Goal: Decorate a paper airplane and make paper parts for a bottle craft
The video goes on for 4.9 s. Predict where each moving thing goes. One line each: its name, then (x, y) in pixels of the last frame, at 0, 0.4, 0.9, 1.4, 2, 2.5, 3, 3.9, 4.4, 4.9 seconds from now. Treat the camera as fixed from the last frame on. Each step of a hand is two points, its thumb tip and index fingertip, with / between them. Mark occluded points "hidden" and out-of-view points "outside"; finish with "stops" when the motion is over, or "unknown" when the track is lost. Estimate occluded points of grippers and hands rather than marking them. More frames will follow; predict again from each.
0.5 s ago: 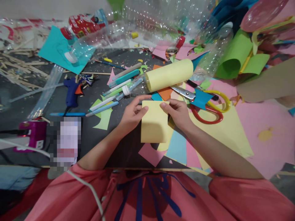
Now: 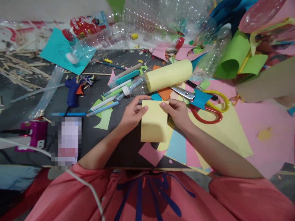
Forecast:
folded yellow paper: (154, 122) (154, 121) (154, 121) (154, 121) (153, 121) (152, 121) (164, 100) (170, 92) (159, 95) (155, 95)
left hand: (152, 107)/(149, 100) (152, 107)/(149, 102) (152, 107)/(151, 102) (152, 107)/(150, 103) (151, 106)/(149, 96) (152, 107)/(150, 103) (155, 111)/(146, 91) (151, 109)/(152, 112) (136, 95)/(133, 96) (131, 91)/(130, 91)
right hand: (159, 103)/(166, 113) (160, 103)/(166, 112) (159, 103)/(164, 112) (159, 103)/(163, 112) (159, 103)/(164, 112) (158, 105)/(160, 112) (168, 98)/(164, 102) (178, 88)/(174, 92) (167, 97)/(166, 101) (162, 100)/(163, 104)

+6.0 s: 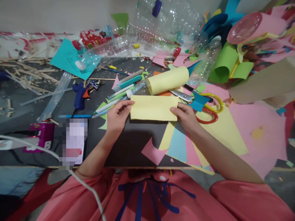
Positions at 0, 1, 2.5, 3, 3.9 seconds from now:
folded yellow paper: (154, 108) (153, 110) (156, 108) (157, 107) (156, 125)
left hand: (131, 105)/(134, 104) (132, 111)/(133, 106) (136, 117)/(135, 101) (137, 119)/(137, 101) (149, 127)/(154, 124)
right hand: (168, 109)/(168, 112) (168, 109)/(170, 114) (170, 106)/(175, 110) (170, 105)/(176, 110) (156, 109)/(157, 113)

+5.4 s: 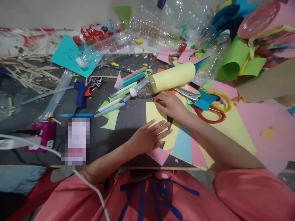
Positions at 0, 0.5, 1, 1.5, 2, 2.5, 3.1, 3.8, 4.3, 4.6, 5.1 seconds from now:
folded yellow paper: (156, 118) (156, 118) (156, 115) (156, 115) (156, 115) (152, 117) (156, 124) stops
black pen: (195, 86) (195, 86) (192, 81) (220, 63) (207, 82) (174, 112) (176, 114) (171, 122) stops
left hand: (163, 141)/(172, 131) (162, 141)/(171, 131) (162, 140)/(172, 131) (161, 140)/(172, 131) (163, 142)/(171, 130) (163, 140)/(169, 132) (146, 122)/(147, 115) (147, 125)/(148, 108) stops
right hand: (156, 102)/(155, 106) (157, 102)/(154, 106) (191, 86)/(189, 86) (218, 69)/(215, 62) (182, 96)/(181, 94) (160, 103)/(149, 103) (161, 105)/(152, 105) (152, 121)/(153, 122) stops

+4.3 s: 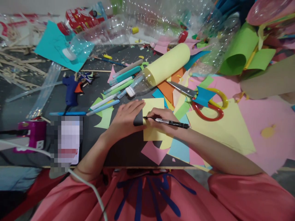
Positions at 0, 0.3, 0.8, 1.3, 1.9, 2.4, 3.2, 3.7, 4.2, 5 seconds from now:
black pen: (167, 122) (167, 121) (167, 122) (170, 120) (168, 123) (168, 123) (168, 122) (171, 120) (172, 118) (180, 108)
left hand: (144, 123)/(145, 105) (144, 124)/(145, 105) (144, 124)/(144, 105) (143, 124)/(145, 105) (144, 123)/(145, 105) (144, 123)/(145, 105) (143, 124)/(144, 105) (143, 124)/(144, 105) (143, 124)/(145, 105) (143, 124)/(150, 116)
right hand: (148, 120)/(150, 122) (148, 118)/(150, 121) (148, 119)/(150, 122) (150, 116)/(152, 121) (150, 117)/(151, 122) (150, 117)/(152, 122) (152, 115)/(153, 119) (154, 114)/(156, 117) (155, 113)/(158, 116) (156, 104)/(163, 110)

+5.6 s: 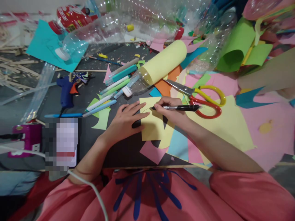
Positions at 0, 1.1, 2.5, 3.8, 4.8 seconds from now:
black pen: (176, 107) (177, 107) (183, 103) (188, 97) (189, 96)
right hand: (154, 106)/(158, 111) (157, 103)/(164, 110) (158, 100)/(168, 108) (162, 100)/(171, 107) (165, 101)/(173, 107)

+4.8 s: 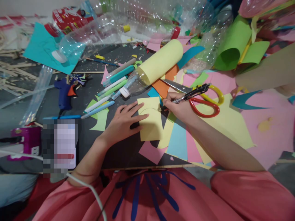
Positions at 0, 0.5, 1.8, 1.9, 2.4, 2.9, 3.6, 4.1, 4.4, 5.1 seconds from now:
folded yellow paper: (150, 119) (151, 119) (151, 119) (151, 119) (151, 118) (151, 118) (149, 112) (130, 101) (129, 102) (134, 107)
black pen: (187, 96) (186, 96) (185, 96) (185, 96) (186, 95) (176, 107) (188, 102) (166, 117) (152, 123) (152, 123)
right hand: (163, 101)/(171, 107) (162, 102)/(171, 108) (162, 103)/(172, 107) (162, 103)/(172, 107) (161, 101)/(172, 107) (160, 97)/(155, 94) (164, 96)/(169, 82) (156, 104)/(149, 101) (176, 100)/(181, 109) (199, 104)/(192, 91)

